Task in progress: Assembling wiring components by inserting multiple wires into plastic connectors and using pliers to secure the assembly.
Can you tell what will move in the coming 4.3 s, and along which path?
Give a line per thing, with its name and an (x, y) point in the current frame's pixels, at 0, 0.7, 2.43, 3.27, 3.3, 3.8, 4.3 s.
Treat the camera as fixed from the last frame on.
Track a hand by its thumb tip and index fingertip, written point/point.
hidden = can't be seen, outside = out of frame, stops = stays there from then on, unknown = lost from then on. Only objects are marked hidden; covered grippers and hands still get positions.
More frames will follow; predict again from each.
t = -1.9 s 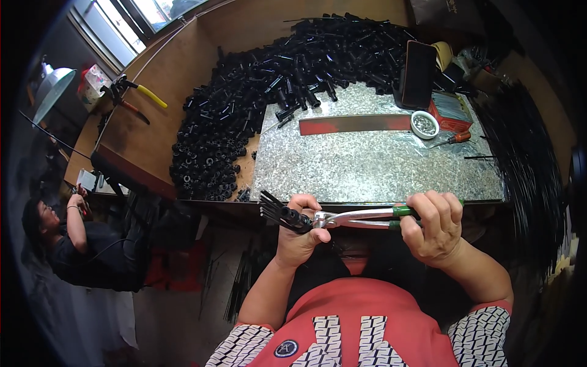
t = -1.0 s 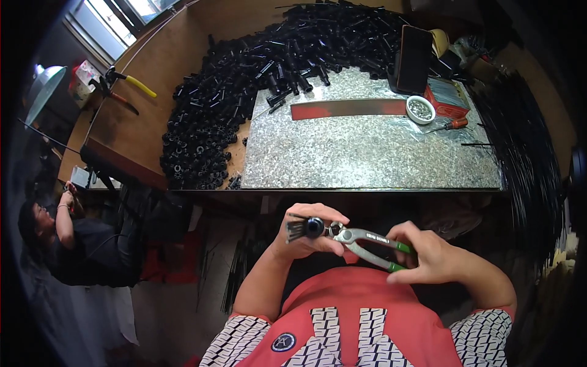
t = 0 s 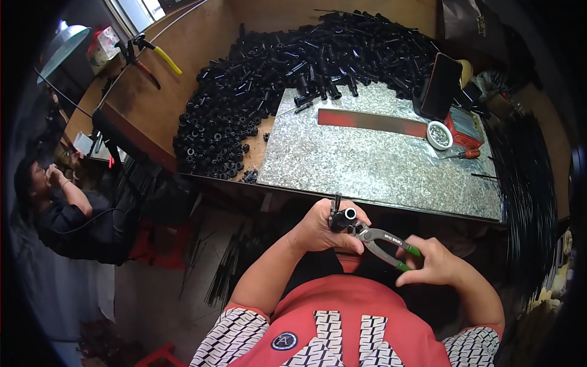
green-handled pliers: (387, 247) (381, 240) (411, 135) (402, 217) (401, 217) (405, 222) (378, 229)
bundle of black wire ribs with connector: (341, 220) (341, 217) (322, 224) (329, 223) (330, 224) (335, 222) (317, 222)
left hand: (360, 258)/(366, 226) (366, 253)/(363, 213) (359, 250)/(351, 208) (365, 246)/(351, 200) (365, 247)/(351, 200) (366, 246)/(353, 201) (351, 254)/(343, 196)
right hand: (401, 280)/(405, 259) (390, 254)/(392, 243) (414, 154)/(415, 154) (353, 232)/(353, 222) (353, 232)/(354, 221) (355, 231)/(355, 221) (346, 237)/(354, 220)

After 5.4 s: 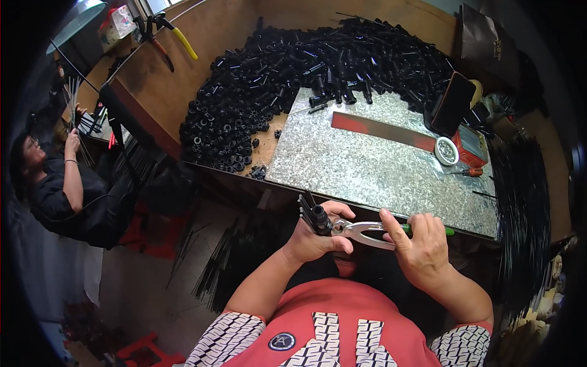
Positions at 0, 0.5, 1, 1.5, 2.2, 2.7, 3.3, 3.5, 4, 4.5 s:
green-handled pliers: hidden (377, 241) (382, 256) (392, 204) (421, 196) stops
bundle of black wire ribs with connector: (316, 218) (315, 219) (317, 235) (250, 196) (434, 248) (361, 237) (400, 224) (393, 217) (394, 194) (394, 191)
left hand: (351, 253)/(349, 214) (352, 253)/(347, 213) (353, 255)/(348, 241) (235, 204)/(295, 181) (287, 201)/(346, 208) (379, 199)/(363, 141) (404, 177)/(400, 166) (396, 160)/(392, 150) (384, 125)/(386, 117) (278, 133)/(277, 129)

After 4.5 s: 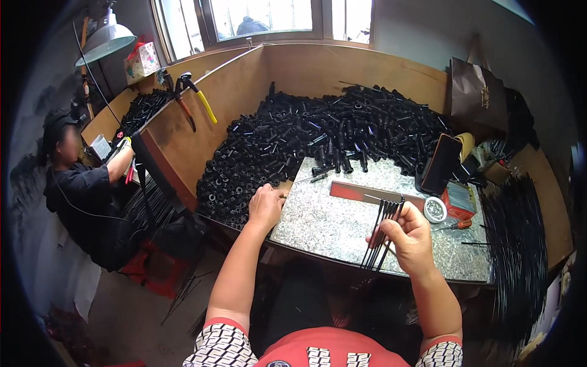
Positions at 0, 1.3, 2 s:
bundle of black wire ribs with connector: (376, 252) (359, 273) (362, 279)
small black plastic ring connector: hidden (329, 210) (352, 231)
left hand: (283, 199)/(282, 195) (331, 221)/(333, 202) (347, 248)/(351, 226)
right hand: (384, 221)/(388, 217) (360, 251)/(363, 239) (353, 257)/(353, 244)

